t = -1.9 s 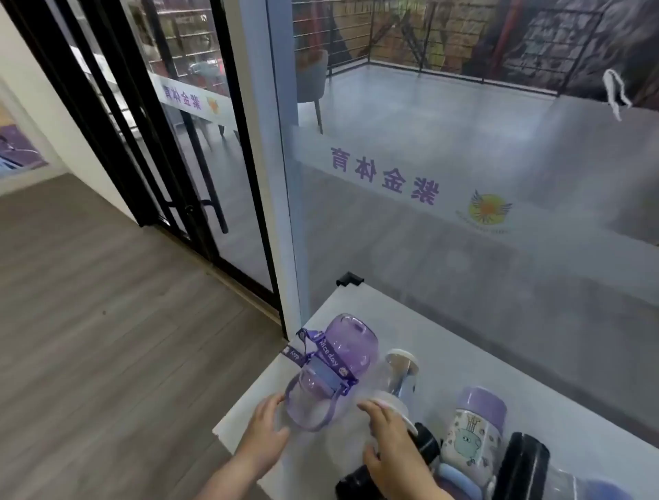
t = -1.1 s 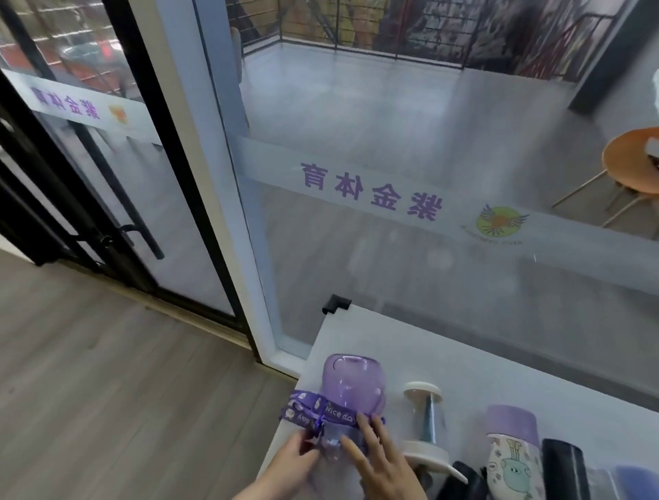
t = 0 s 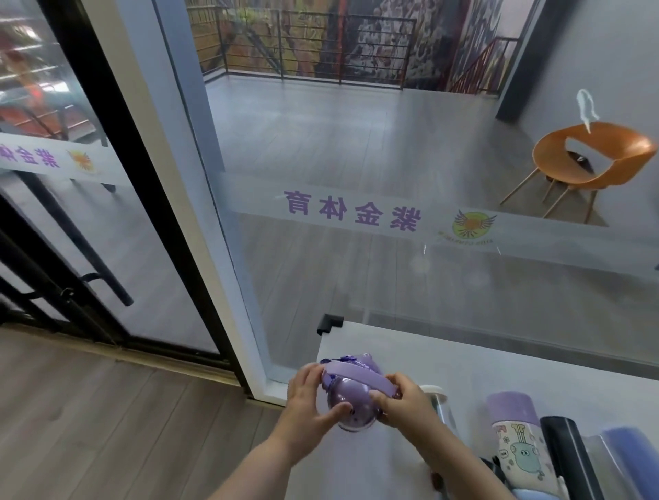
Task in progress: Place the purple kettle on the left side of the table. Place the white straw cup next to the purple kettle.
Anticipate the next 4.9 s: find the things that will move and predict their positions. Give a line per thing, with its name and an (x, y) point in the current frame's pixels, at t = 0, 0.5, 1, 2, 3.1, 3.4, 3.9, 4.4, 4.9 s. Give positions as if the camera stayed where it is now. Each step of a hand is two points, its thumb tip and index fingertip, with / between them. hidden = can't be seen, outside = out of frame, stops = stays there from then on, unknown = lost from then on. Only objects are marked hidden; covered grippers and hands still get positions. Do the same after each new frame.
purple kettle with strap: (353, 392) (362, 367) (360, 326) stops
white straw cup: (439, 409) (439, 409) (439, 409) (439, 409) (442, 430) (453, 434) (448, 424) (442, 403) (427, 344)
left hand: (351, 405)/(333, 366) (357, 352)/(352, 336) (357, 310)/(354, 303) (346, 352)/(335, 330) (430, 470)/(421, 439) (440, 444)/(433, 420) (450, 436)/(438, 404) (432, 413)/(424, 380) (419, 350)/(418, 326)
right hand: (366, 396)/(374, 393) (371, 367)/(386, 342) (369, 317)/(379, 303) (411, 377)/(425, 351) (470, 477)/(461, 466) (485, 445)/(478, 448) (478, 414)/(469, 419) (447, 414)/(455, 399) (430, 351)/(440, 344)

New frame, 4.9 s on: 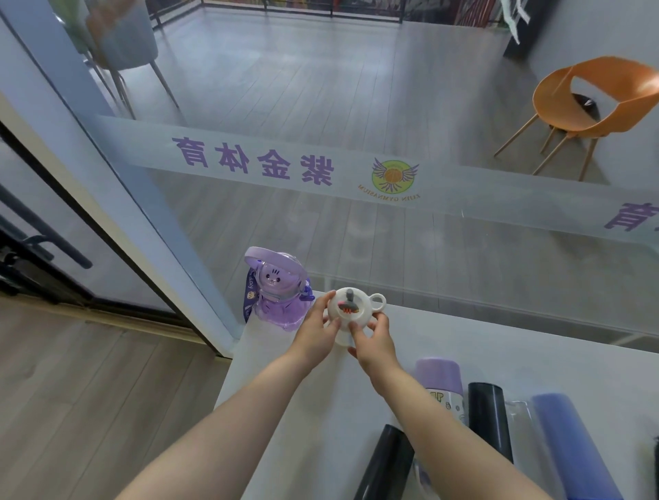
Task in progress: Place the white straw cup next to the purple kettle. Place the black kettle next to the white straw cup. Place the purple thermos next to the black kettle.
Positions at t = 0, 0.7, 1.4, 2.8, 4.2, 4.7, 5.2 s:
black translucent kettle: (384, 466) (384, 466) outside (394, 351) (395, 300) stops
purple cartoon thermos: (441, 397) (441, 397) (441, 397) (441, 397) (441, 397) (435, 420) (449, 436)
left hand: (338, 319)/(340, 293) (337, 317)/(328, 286) (314, 446)/(308, 410) outside/(318, 431) (352, 484)/(339, 426) (433, 494)/(424, 439) (443, 476)/(436, 440)
right hand: (349, 320)/(363, 312) (359, 321)/(380, 308) outside/(366, 473) (387, 381)/(397, 350) (454, 441)/(461, 402) (456, 499)/(459, 430) outside/(475, 443)

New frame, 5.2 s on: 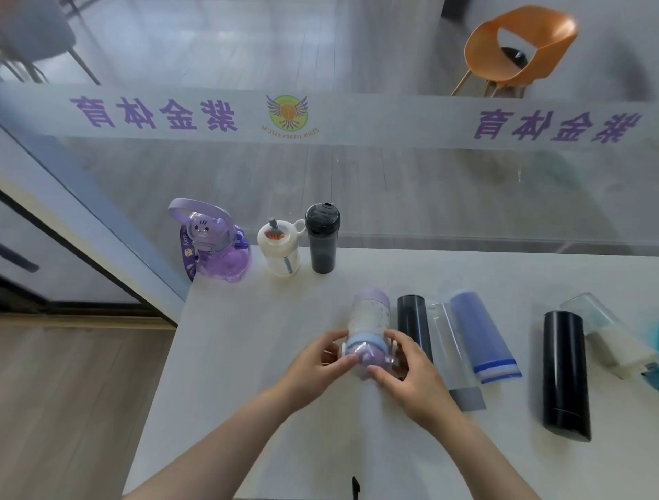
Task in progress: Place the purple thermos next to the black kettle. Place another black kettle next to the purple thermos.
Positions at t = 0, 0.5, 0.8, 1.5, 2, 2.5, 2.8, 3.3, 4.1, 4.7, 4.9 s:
purple cartoon thermos: (369, 333) (373, 319) (376, 313) (383, 297) (377, 276) (363, 235) stops
black kettle with wrist strap: (414, 328) (414, 328) (414, 328) (414, 328) (414, 328) (414, 328) (414, 328) (414, 328) (418, 348) (420, 354) (423, 352)
left hand: (357, 357)/(353, 334) (362, 308)/(351, 316) (359, 325)/(359, 327) (302, 384)/(282, 325) (300, 385)/(282, 324) (300, 384)/(281, 323) (299, 385)/(281, 323) (299, 384)/(281, 321) (329, 373)/(308, 343) (344, 385)/(327, 361) (344, 386)/(328, 362)
right hand: (366, 367)/(382, 328) (376, 314)/(399, 291) (353, 330)/(396, 290) (371, 317)/(408, 270) (357, 299)/(383, 265) (352, 260)/(370, 231) (352, 256)/(370, 232) (420, 319)/(403, 299) (449, 386)/(414, 353) (436, 394)/(405, 358) (425, 379)/(410, 335)

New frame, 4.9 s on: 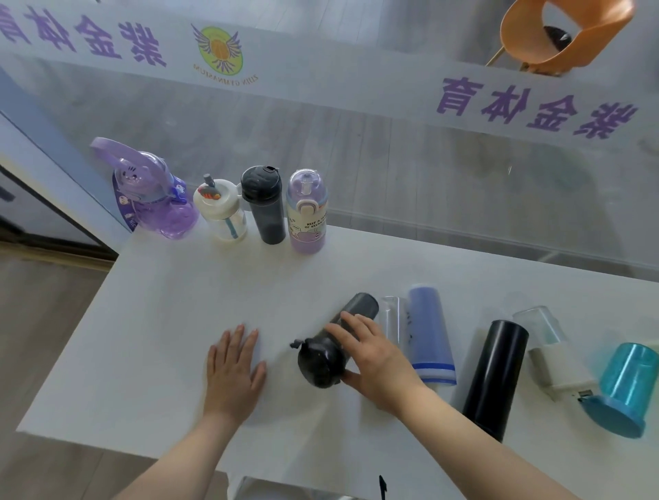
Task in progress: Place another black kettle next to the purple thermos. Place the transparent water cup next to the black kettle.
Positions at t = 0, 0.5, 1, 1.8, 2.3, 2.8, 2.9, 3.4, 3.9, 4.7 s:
black kettle with wrist strap: (336, 342) (359, 322) (358, 278) (349, 220) stops
transparent cup with gray lid: (392, 325) (392, 325) (392, 325) (392, 325) (392, 325) (392, 325) (392, 325) (392, 325) (389, 360) (378, 374)
left hand: (260, 363)/(253, 336) (260, 364)/(252, 337) (260, 364)/(254, 337) (260, 364)/(253, 337) (259, 364)/(252, 336) (259, 362)/(250, 329) (264, 360)/(251, 328) (319, 355)/(300, 314) (331, 380)/(306, 314) (332, 380)/(309, 312)
right hand: (335, 370)/(329, 323) (345, 347)/(360, 308) (347, 299)/(363, 268) (339, 235)/(356, 211) (344, 233)/(361, 209) (380, 273)/(388, 247) (391, 295)/(387, 271) (427, 387)/(388, 348) (425, 410)/(390, 367) (410, 391)/(382, 356)

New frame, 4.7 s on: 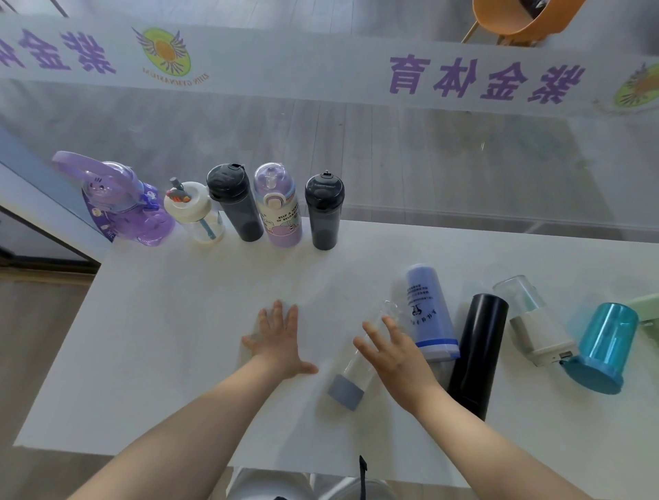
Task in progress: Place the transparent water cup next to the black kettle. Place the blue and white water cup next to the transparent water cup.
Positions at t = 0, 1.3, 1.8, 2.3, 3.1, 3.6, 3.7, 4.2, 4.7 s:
transparent cup with gray lid: (364, 358) (369, 215) (366, 206) stops
blue and white water cup: (430, 315) (430, 315) (430, 315) (430, 315) (427, 305) (437, 306) (439, 309) (447, 315) (438, 307)
left hand: (317, 368)/(291, 304) (317, 367)/(291, 305) (317, 367)/(290, 304) (317, 365)/(289, 304) (355, 357)/(330, 305) (362, 343)/(332, 306) (367, 342)/(338, 306) (433, 335)/(422, 291) (451, 337)/(423, 302)
right hand: (394, 371)/(364, 340) (358, 238)/(377, 222) (355, 229)/(374, 211) (388, 276)/(395, 248) (405, 339)/(445, 296) (438, 338)/(460, 293) (443, 341)/(460, 295) (455, 336)/(467, 284) (434, 322)/(463, 270)

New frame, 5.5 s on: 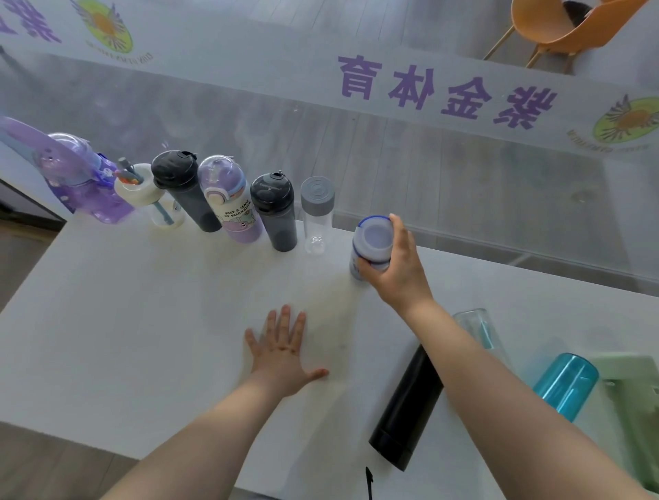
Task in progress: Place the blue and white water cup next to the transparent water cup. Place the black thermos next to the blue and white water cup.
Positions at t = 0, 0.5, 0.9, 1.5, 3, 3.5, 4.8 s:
blue and white water cup: (372, 246) (368, 224) stops
black thermos: (409, 402) (409, 402) (409, 402) (415, 397) (439, 342) (437, 332) (433, 233)
right hand: (358, 258)/(392, 215) (355, 232)/(387, 192) (366, 243)/(408, 195) (437, 402)/(409, 374) (422, 371)/(439, 338) (407, 354)/(437, 330) (418, 258)/(429, 235)

